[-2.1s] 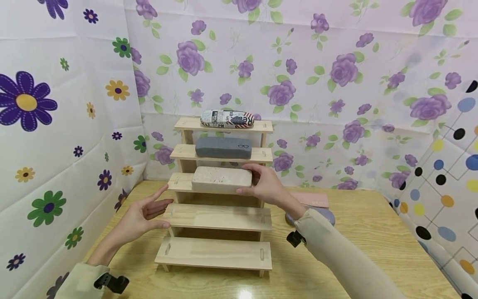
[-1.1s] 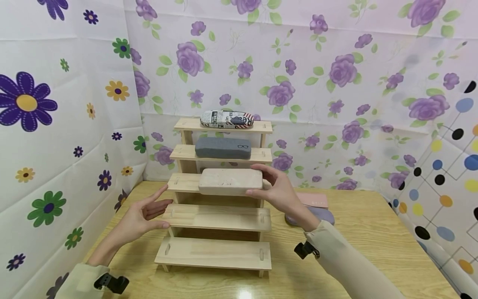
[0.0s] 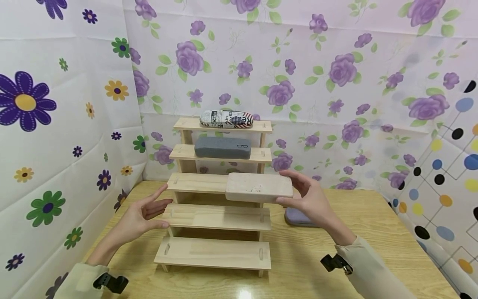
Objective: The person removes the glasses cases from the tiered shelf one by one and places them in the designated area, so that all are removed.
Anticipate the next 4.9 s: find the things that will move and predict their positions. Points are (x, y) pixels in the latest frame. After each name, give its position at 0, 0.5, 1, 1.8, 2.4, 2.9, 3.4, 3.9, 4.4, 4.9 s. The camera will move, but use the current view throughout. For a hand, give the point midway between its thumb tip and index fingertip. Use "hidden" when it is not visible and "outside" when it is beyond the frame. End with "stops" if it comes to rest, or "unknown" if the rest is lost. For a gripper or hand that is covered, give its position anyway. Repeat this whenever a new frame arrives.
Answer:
beige glasses case: (259, 187) (277, 190) (297, 196) (321, 211) (324, 229) (325, 239) (321, 240) (319, 239) stops
right hand: (275, 184) (293, 188) (312, 195) (335, 209) (338, 224) (336, 232) (332, 232) (329, 232) (326, 234) (325, 235)

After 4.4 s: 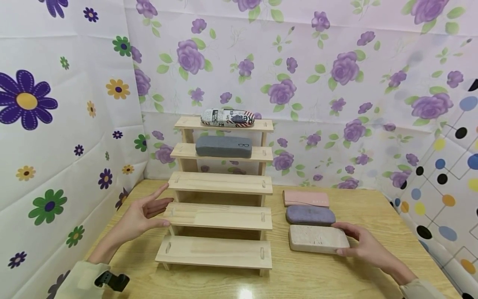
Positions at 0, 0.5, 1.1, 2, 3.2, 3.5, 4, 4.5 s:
right hand: (327, 233) (326, 234) (326, 233) (329, 217) (280, 167) (264, 155) (244, 145) (236, 143)

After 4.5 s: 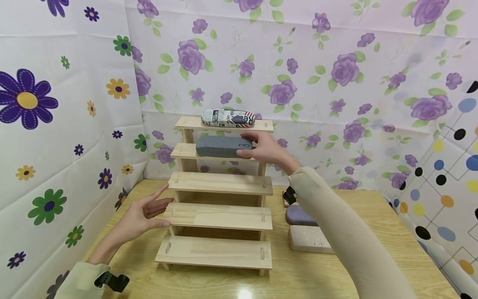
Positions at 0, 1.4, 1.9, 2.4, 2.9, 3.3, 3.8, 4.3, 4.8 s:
blue-gray glasses case: (224, 146) (227, 148) (228, 148) (235, 150) (248, 158) (261, 165) (272, 173) (291, 183) (314, 194)
right hand: (236, 143) (236, 145) (239, 144) (246, 148) (259, 155) (271, 161) (282, 171) (301, 179) (323, 190)

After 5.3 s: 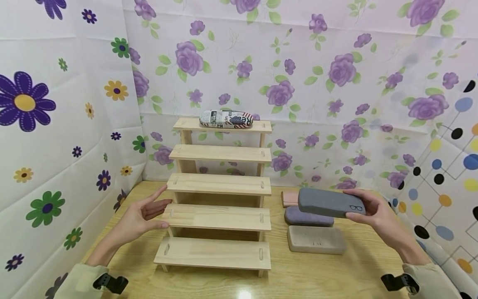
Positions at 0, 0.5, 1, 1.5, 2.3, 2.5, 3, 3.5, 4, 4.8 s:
blue-gray glasses case: (332, 203) (349, 206) (364, 213) (364, 217) (363, 218) (363, 218) (364, 219) (372, 221) stops
right hand: (340, 199) (357, 204) (368, 209) (367, 212) (366, 216) (366, 216) (366, 216) (369, 212) (353, 206) (302, 182)

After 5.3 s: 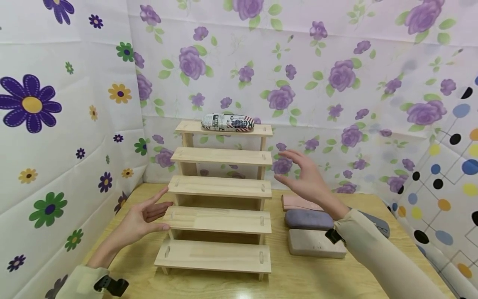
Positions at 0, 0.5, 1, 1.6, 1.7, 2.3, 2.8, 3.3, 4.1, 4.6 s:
newspaper-print glasses case: (228, 123) (228, 123) (228, 123) (228, 122) (228, 122) (230, 122) (232, 123) (233, 123) (236, 122) (242, 125)
right hand: (273, 164) (260, 146) (256, 130) (244, 123) (242, 122) (243, 122) (242, 123) (240, 126) (244, 122) (249, 126)

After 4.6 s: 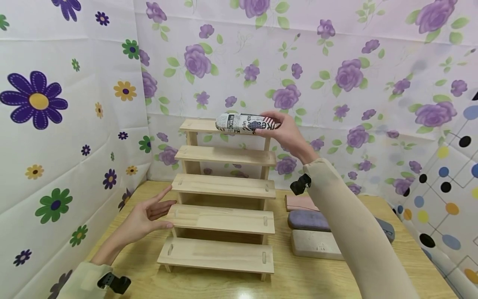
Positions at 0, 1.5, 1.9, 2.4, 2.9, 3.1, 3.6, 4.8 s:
newspaper-print glasses case: (246, 124) (276, 158) (287, 173) (305, 192) (325, 210) (331, 220) (336, 241) (330, 268)
right hand: (254, 125) (287, 160) (298, 173) (315, 193) (334, 209) (340, 218) (344, 238) (337, 261)

